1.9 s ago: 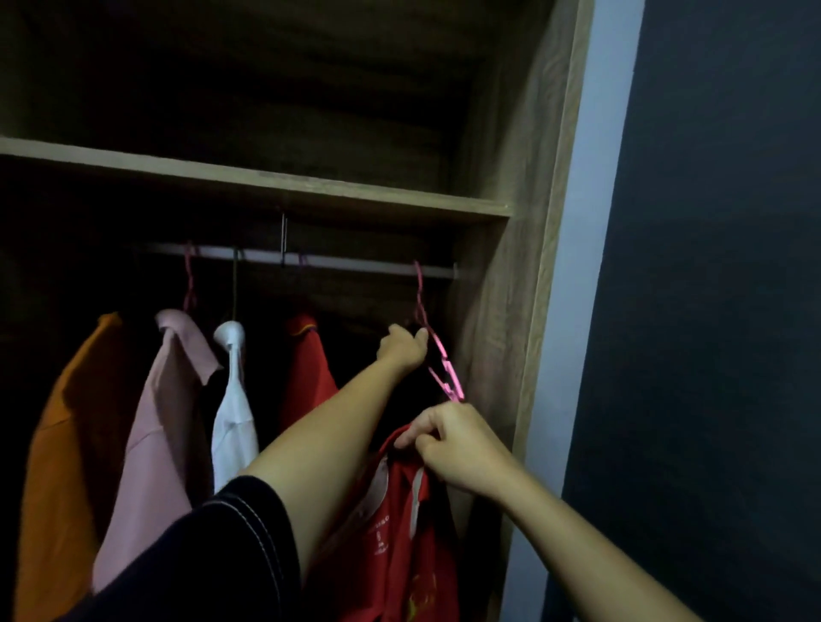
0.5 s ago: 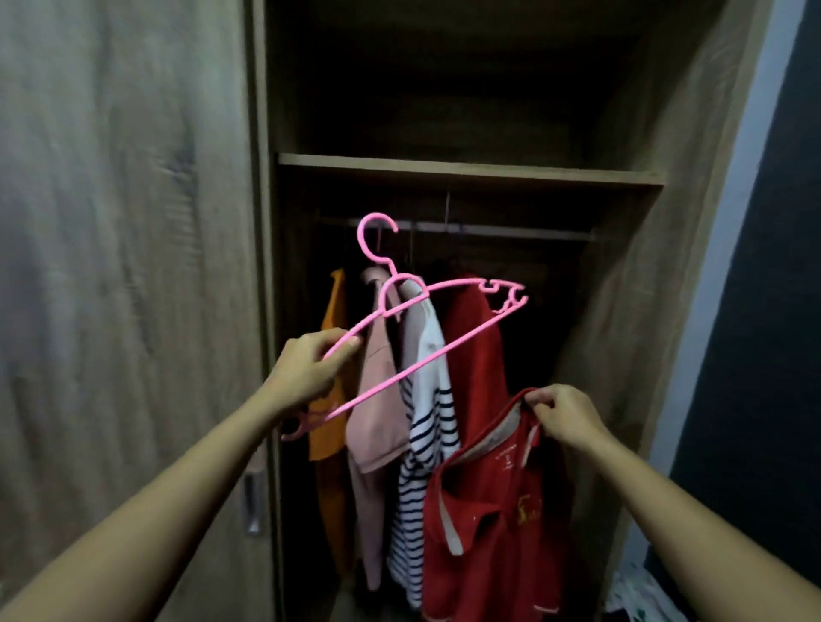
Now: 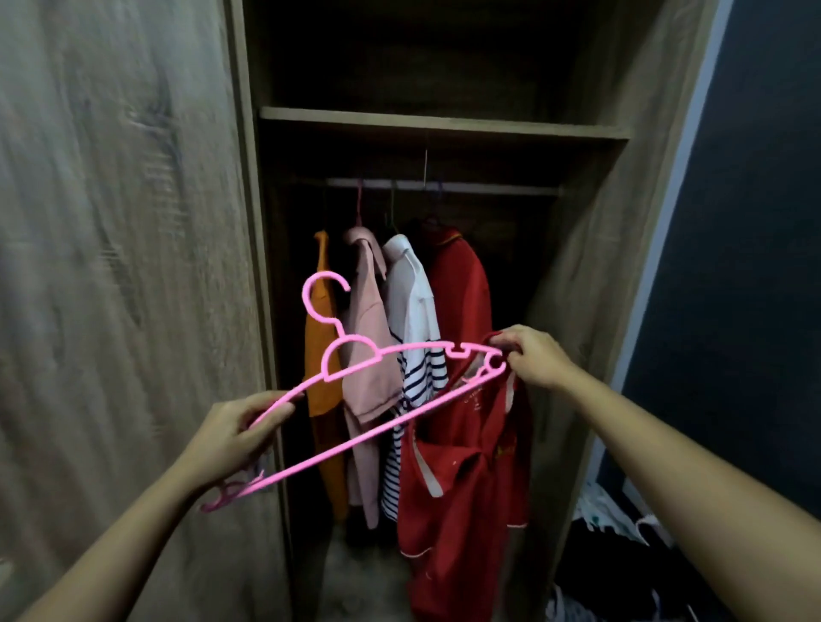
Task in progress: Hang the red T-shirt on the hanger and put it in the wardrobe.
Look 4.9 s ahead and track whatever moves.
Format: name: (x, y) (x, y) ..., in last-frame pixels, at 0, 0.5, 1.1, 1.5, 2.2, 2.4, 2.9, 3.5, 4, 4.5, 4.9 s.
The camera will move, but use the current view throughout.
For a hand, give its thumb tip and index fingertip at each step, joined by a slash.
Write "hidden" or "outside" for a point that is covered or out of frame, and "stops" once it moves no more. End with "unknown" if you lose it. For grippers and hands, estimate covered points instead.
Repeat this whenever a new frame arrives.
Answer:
pink plastic hanger: (359, 391) (384, 405) (386, 356) (444, 407) (435, 382) (409, 392) (377, 353) (374, 319) (414, 321) (522, 297) (546, 257)
red polo T-shirt with white trim: (468, 494) (448, 540) (455, 514) (446, 552) (411, 545) (392, 551) (374, 518) (367, 508) (399, 508) (476, 467) (532, 393)
left hand: (298, 404)/(310, 402) (320, 431)/(327, 419) (383, 507)/(350, 453) (291, 498)/(316, 454) (325, 421)/(301, 390) (322, 418)/(301, 416) (281, 369)/(285, 374) (276, 332)/(280, 338) (319, 362)/(303, 362) (482, 349)/(458, 348) (481, 283)/(471, 275)
right hand: (514, 359)/(486, 346) (402, 367)/(389, 344) (412, 326)/(427, 323) (475, 395)/(473, 385) (461, 371)/(461, 367) (440, 373)/(438, 359) (494, 352)/(481, 355) (477, 341)/(472, 327) (517, 337)/(514, 278) (482, 269)/(483, 296) (514, 288)/(523, 272)

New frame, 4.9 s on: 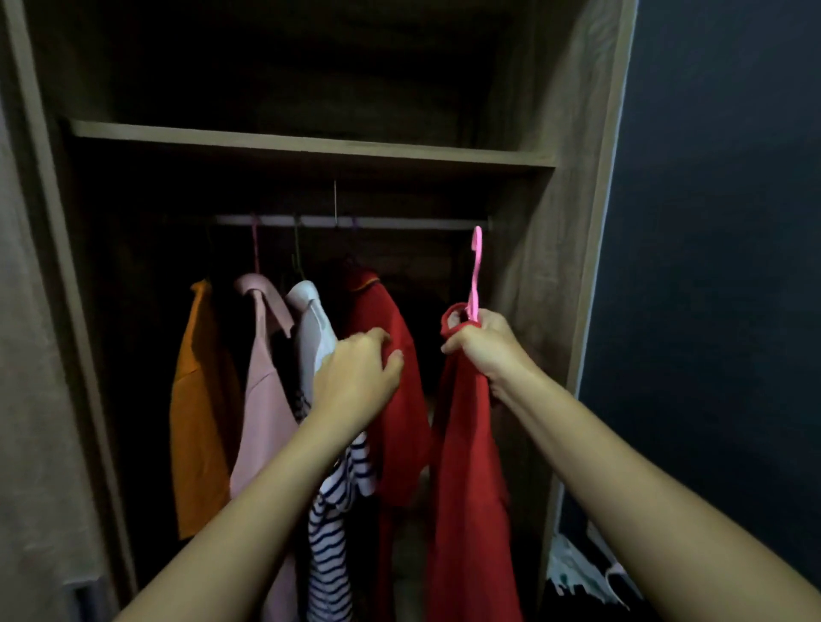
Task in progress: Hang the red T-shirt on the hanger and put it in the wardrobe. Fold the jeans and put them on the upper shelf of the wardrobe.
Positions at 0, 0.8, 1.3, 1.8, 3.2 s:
pink plastic hanger: (473, 310) (432, 259) (419, 266) (421, 278) hidden
red polo T-shirt with white trim: (472, 487) (440, 389) (439, 374) (463, 392) hidden
left hand: (396, 347)/(385, 335) (394, 334)/(396, 302) (405, 323)/(397, 284) (333, 459)/(288, 419) unknown
right hand: (439, 350)/(448, 329) (437, 287)/(434, 279) (422, 298)/(420, 290) (340, 336)/(339, 315) outside

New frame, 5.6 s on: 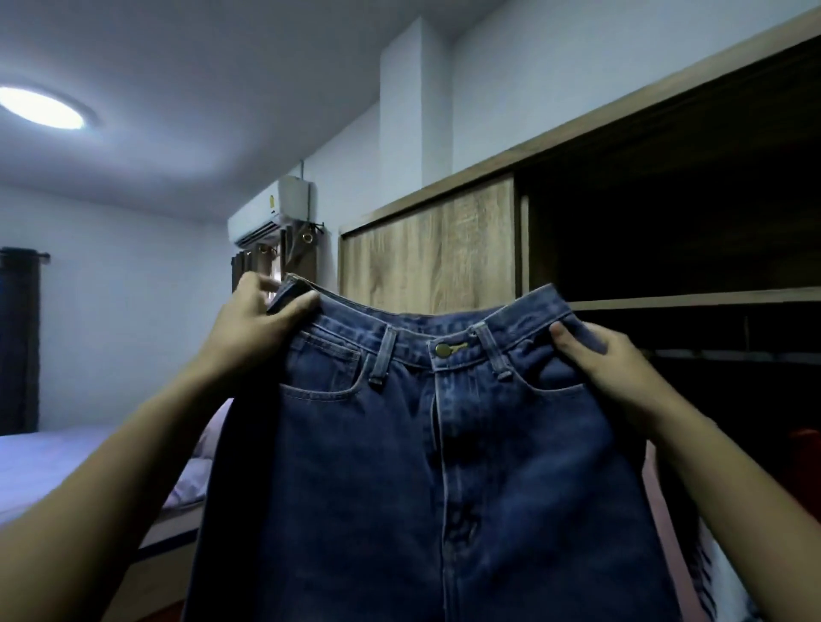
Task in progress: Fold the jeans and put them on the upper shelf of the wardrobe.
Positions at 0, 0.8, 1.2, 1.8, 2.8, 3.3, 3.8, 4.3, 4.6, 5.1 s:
blue jeans: (436, 481) (432, 493) (428, 509) (421, 477) (396, 507) (394, 570) outside outside outside outside
right hand: (554, 321)/(538, 331) (544, 349)/(538, 347) (534, 352)/(526, 366) (501, 290)/(430, 314) (487, 512)/(488, 486) unknown

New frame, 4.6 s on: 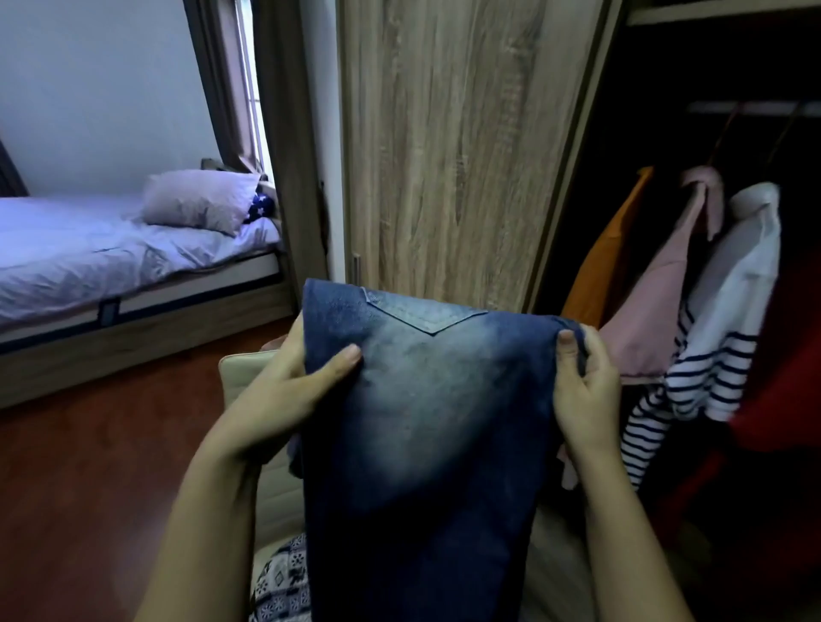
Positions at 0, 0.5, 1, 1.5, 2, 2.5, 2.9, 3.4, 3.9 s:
blue jeans: (430, 455) (446, 455) (440, 416) (422, 403) (426, 427) (458, 425) (479, 445) (483, 425) (459, 432)
left hand: (363, 355)/(361, 317) (376, 332)/(364, 287) (399, 248)/(389, 224) (393, 248)/(386, 230) (369, 281)/(361, 238) (369, 319)/(366, 279) (393, 321)/(397, 302) (400, 299)/(395, 274) (381, 293)/(343, 220)
right hand: (565, 324)/(542, 333) (552, 384)/(560, 320) (594, 345)/(596, 339) (532, 359)/(548, 364) (550, 325)/(524, 339) (577, 298)/(550, 308) (598, 331)/(583, 332) (619, 340)/(628, 323) (583, 338)/(582, 319)

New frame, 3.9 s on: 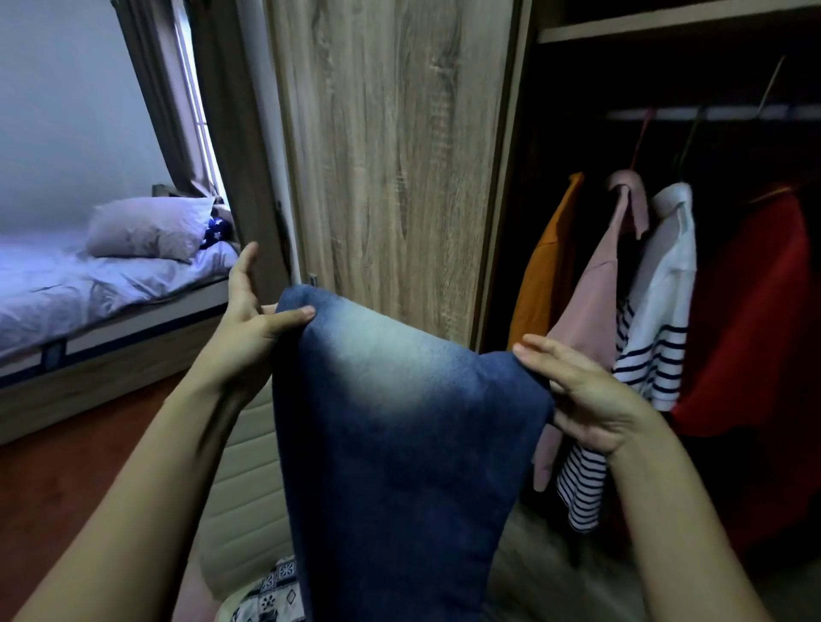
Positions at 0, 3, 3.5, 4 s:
blue jeans: (398, 455) hidden hidden (370, 446)

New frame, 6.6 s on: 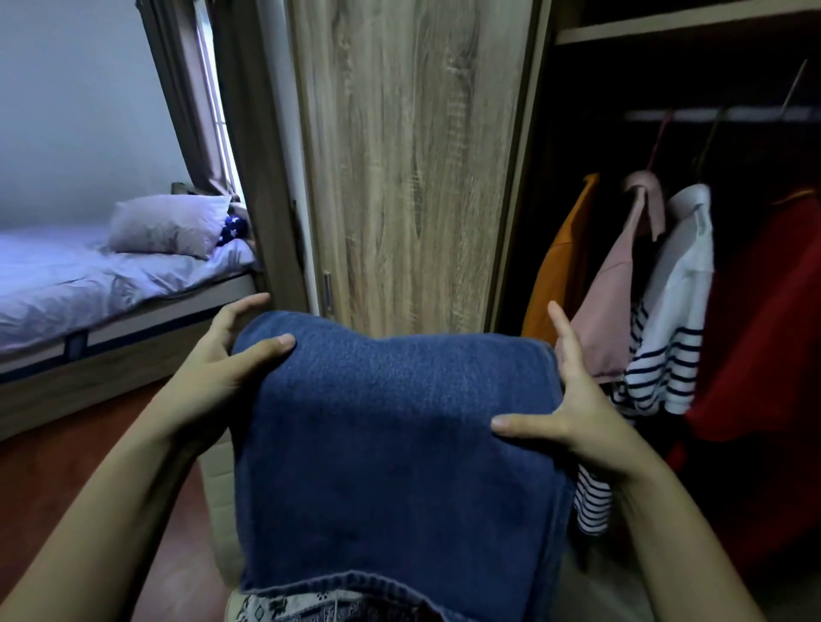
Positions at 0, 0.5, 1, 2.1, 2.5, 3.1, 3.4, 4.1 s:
blue jeans: (398, 462) (384, 432) (373, 408) (523, 356) outside outside outside outside

